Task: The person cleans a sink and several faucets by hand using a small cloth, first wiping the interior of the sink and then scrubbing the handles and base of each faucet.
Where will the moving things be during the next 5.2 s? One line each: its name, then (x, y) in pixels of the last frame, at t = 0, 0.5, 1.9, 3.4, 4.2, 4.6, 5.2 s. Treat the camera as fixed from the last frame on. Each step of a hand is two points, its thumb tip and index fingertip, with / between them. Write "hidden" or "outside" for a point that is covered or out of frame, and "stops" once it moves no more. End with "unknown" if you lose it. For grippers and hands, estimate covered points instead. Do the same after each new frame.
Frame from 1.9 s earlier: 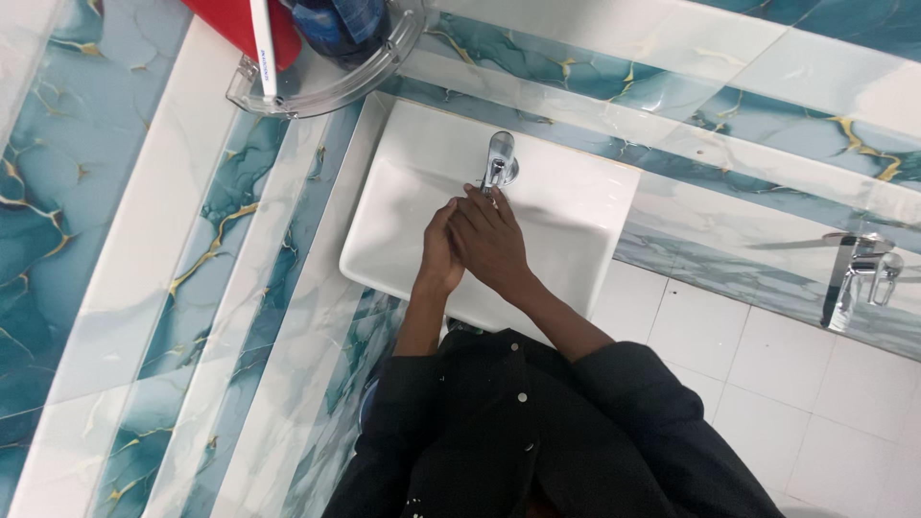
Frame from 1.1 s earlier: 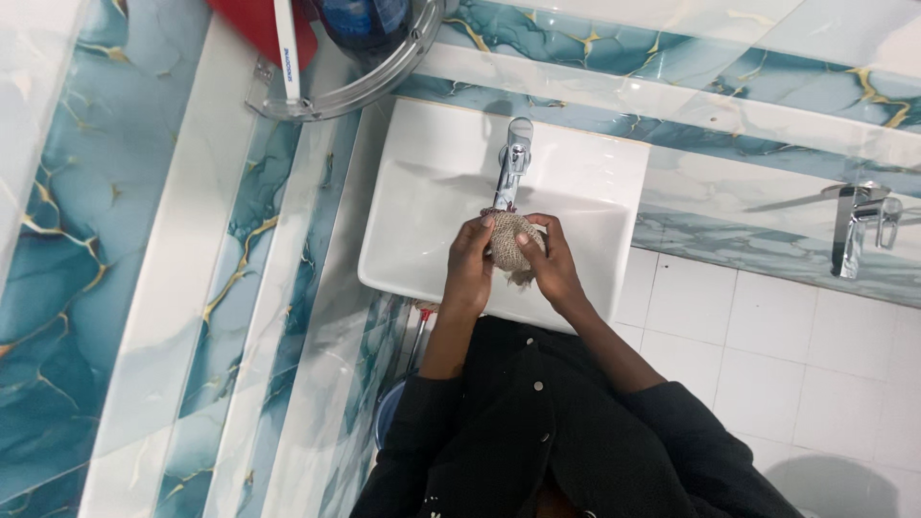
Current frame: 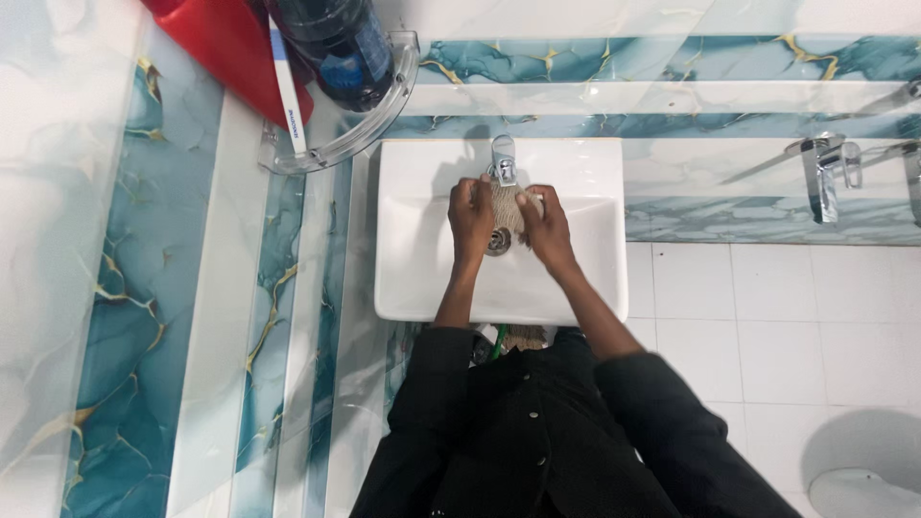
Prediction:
beige knitted cloth: (505, 207) (502, 187) (516, 139) (481, 336) (410, 415) (423, 430) (537, 390)
left hand: (486, 178)/(484, 187) (482, 152)/(485, 169) (503, 111)/(488, 120) (468, 307)/(461, 327) (396, 410)/(397, 380) (421, 413)/(425, 375) (511, 383)/(520, 377)
right hand: (519, 196)/(524, 196) (520, 166)/(522, 162) (530, 127)/(534, 107) (493, 332)/(493, 322) (417, 430)/(427, 383) (421, 442)/(432, 411) (557, 398)/(549, 368)

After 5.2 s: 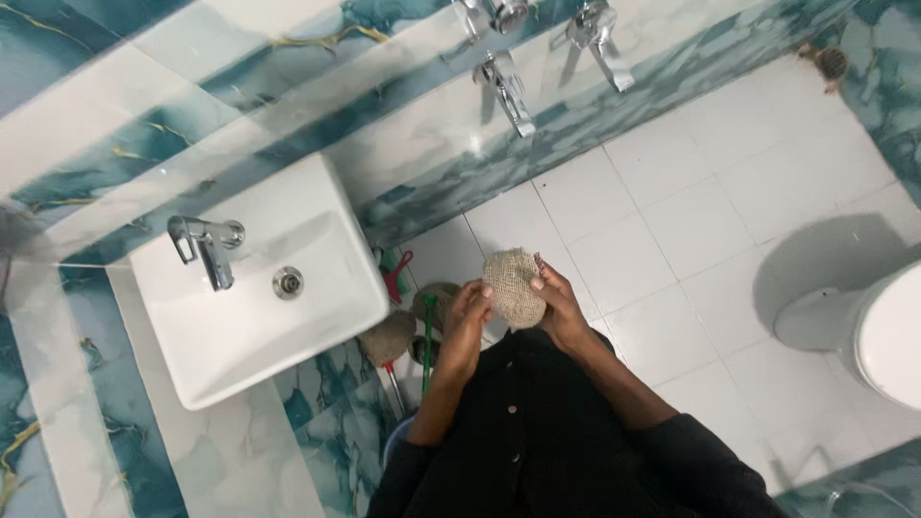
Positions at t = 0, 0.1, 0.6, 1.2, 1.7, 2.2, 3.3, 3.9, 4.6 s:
beige knitted cloth: (514, 288) (516, 279) (520, 283) (515, 258) (467, 189) (451, 180) (493, 172) (491, 150) (482, 126)
left hand: (489, 290)/(497, 286) (493, 285)/(494, 277) (525, 293)/(502, 267) (515, 264)/(511, 238) (462, 215)/(460, 199) (431, 192)/(420, 181) (443, 174)/(463, 163) (446, 169)/(461, 175) (441, 146)/(451, 142)
right hand: (532, 284)/(516, 266) (539, 279)/(527, 270) (536, 288)/(532, 265) (526, 240)/(522, 212) (472, 179)/(465, 174) (470, 148)/(462, 140) (519, 156)/(507, 135) (525, 140)/(523, 144) (520, 111)/(520, 114)

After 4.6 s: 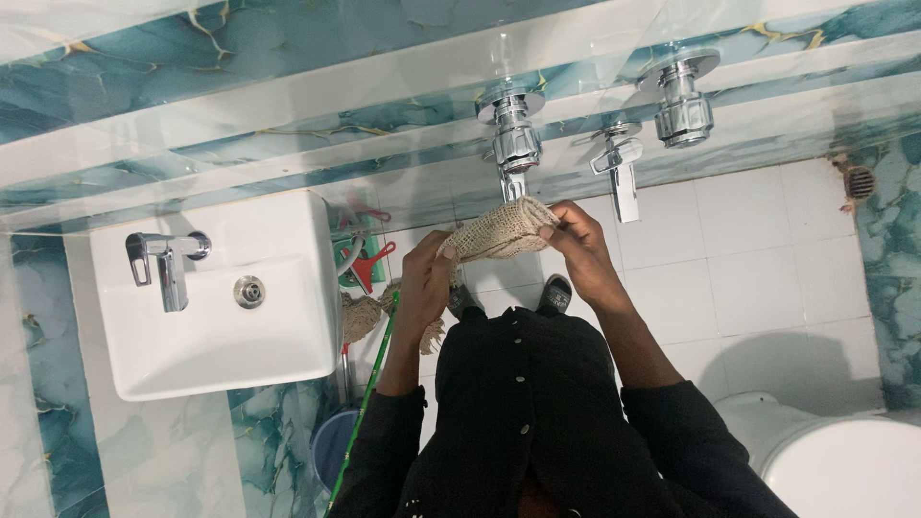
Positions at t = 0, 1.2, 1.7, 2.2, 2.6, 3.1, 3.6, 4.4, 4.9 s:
beige knitted cloth: (498, 233) (484, 240) (505, 271) (542, 232) (502, 238) (512, 255) (537, 253) (515, 242) (511, 126)
left hand: (450, 245)/(461, 237) (470, 246)/(478, 227) (492, 240)/(505, 239) (473, 233)/(480, 240) (484, 239)/(485, 222) (501, 243)/(497, 231) (515, 250)/(518, 248) (516, 238)/(494, 214) (506, 134)/(495, 108)
right hand: (541, 230)/(540, 231) (487, 303)/(477, 280) (517, 273)/(511, 258) (559, 242)/(547, 221) (544, 250)/(529, 235) (536, 257)/(537, 229) (556, 245)/(563, 219) (528, 246)/(528, 224) (523, 131)/(517, 100)

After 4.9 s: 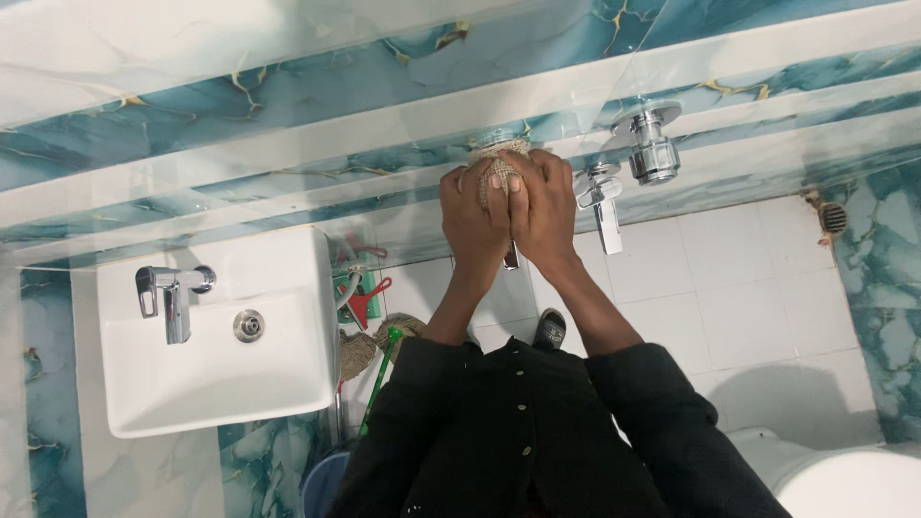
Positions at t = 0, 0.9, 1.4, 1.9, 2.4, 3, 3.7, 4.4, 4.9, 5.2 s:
beige knitted cloth: (501, 171) (497, 176) (504, 168) (512, 174) (498, 177) (504, 185) (499, 179) (506, 233) (512, 254) (523, 242)
left hand: (496, 178)/(486, 156) (493, 197)/(493, 185) (517, 180)/(490, 167) (535, 188)/(500, 162) (470, 189)/(484, 189) (499, 206)/(480, 182) (526, 213)/(519, 173) (496, 239)/(482, 209) (493, 240)/(498, 237) (493, 226)/(473, 202)
right hand: (512, 176)/(505, 150) (485, 196)/(483, 180) (528, 180)/(525, 155) (531, 184)/(532, 165) (488, 202)/(503, 167) (510, 205)/(530, 173) (523, 205)/(510, 183) (514, 222)/(505, 210) (521, 243)/(516, 237) (521, 239)/(534, 216)

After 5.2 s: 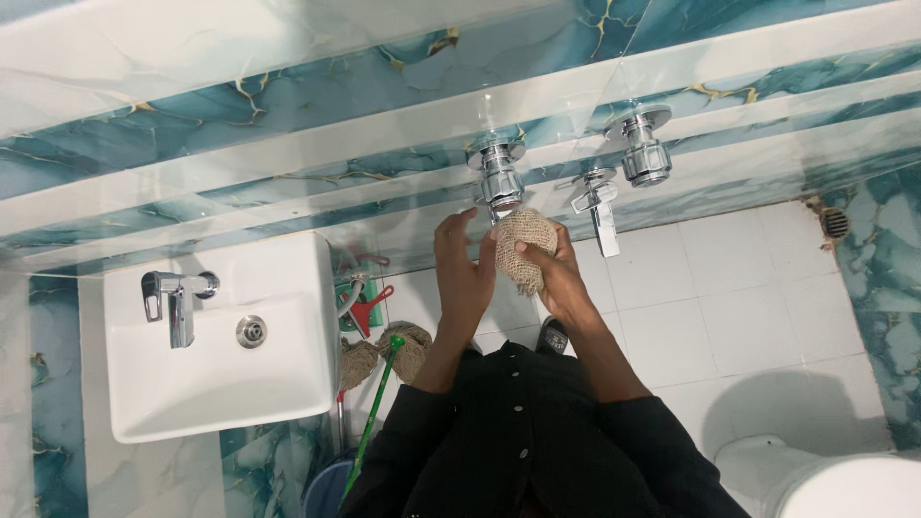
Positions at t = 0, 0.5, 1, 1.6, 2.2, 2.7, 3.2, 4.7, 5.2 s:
beige knitted cloth: (524, 248) (536, 171) (503, 164) (520, 150) (476, 186) (539, 183) (484, 162) (532, 221) (519, 223)
left hand: (493, 232)/(473, 208) (510, 212)/(504, 189) (503, 213)/(502, 189) (516, 212)/(507, 190) (511, 209)/(509, 188) (514, 210)/(505, 187) (508, 214)/(499, 191) (498, 228)/(483, 203) (490, 237)/(504, 230)
right hand: (521, 244)/(534, 221) (535, 187)/(538, 146) (517, 189)/(503, 142) (524, 166)/(523, 128) (503, 194)/(490, 189) (564, 196)/(569, 164) (497, 167)/(494, 148) (537, 220)/(553, 199) (498, 230)/(528, 208)

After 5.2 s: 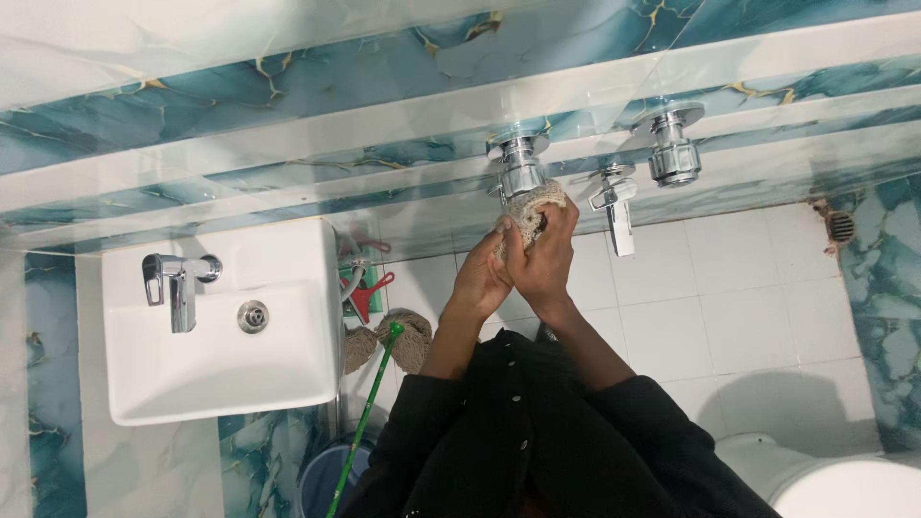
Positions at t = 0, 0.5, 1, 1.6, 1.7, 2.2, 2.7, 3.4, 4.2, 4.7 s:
beige knitted cloth: (530, 216) (488, 225) (516, 161) (495, 167) (497, 167) (508, 161) (486, 189) (497, 173) (489, 183) (509, 167)
left hand: (498, 229)/(512, 222) (463, 242)/(467, 220) (536, 196)/(538, 162) (524, 188)/(506, 156) (525, 185)/(507, 156) (526, 192)/(528, 155) (495, 185)/(491, 168) (521, 199)/(509, 163) (517, 188)/(489, 169) (533, 206)/(529, 166)
right hand: (508, 222)/(541, 201) (524, 232)/(517, 215) (537, 249)/(532, 234) (530, 212)/(531, 174) (534, 206)/(530, 169) (535, 208)/(536, 169) stops

